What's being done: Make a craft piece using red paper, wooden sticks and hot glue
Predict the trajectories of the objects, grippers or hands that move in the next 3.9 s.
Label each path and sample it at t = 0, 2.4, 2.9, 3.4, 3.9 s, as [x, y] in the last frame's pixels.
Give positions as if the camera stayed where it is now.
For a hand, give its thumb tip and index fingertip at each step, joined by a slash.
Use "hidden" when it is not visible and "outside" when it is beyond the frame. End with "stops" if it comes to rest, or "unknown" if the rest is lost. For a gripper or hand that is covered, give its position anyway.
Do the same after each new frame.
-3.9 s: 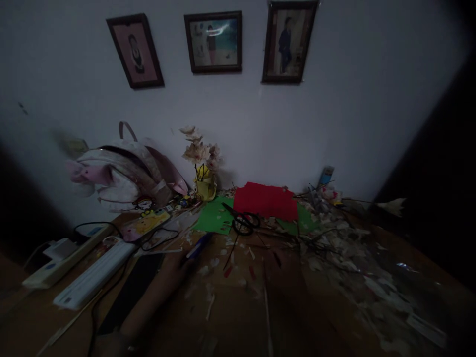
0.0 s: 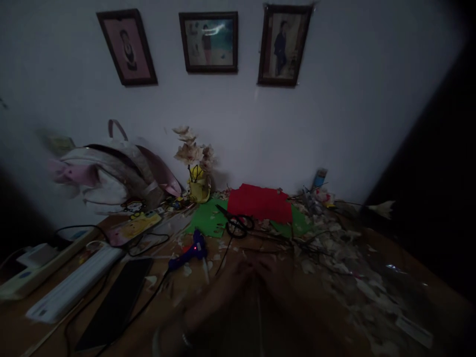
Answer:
thin wooden stick: [259, 309] [274, 314] stops
small red paper strip: [251, 262] [255, 270] stops
left hand: [258, 268]/[257, 267] [251, 276]/[252, 290] unknown
right hand: [253, 260]/[248, 265] [266, 252]/[266, 254] [270, 250]/[268, 254] [266, 252]/[265, 257] [266, 251]/[269, 255]

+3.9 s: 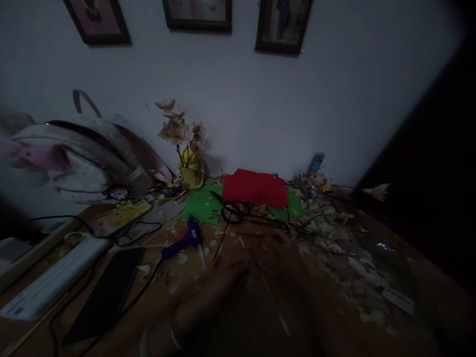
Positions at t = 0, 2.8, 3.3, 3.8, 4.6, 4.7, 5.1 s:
thin wooden stick: [270, 296] [271, 295] [251, 283] [232, 272] stops
right hand: [263, 237]/[265, 240] [263, 238]/[262, 237] [258, 249]/[258, 255] [260, 240]/[256, 237] [258, 241]/[254, 239] stops

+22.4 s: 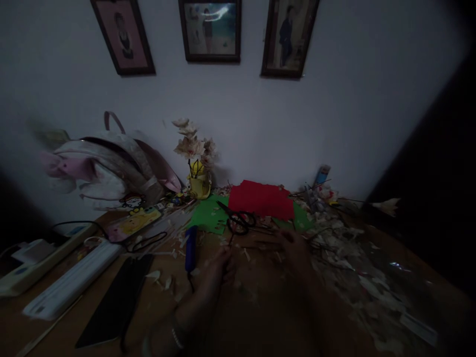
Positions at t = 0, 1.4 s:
thin wooden stick: [224, 275] [235, 278]
left hand: [236, 251]/[230, 258] [248, 265]/[244, 269]
right hand: [277, 233]/[276, 236] [254, 240]/[254, 242]

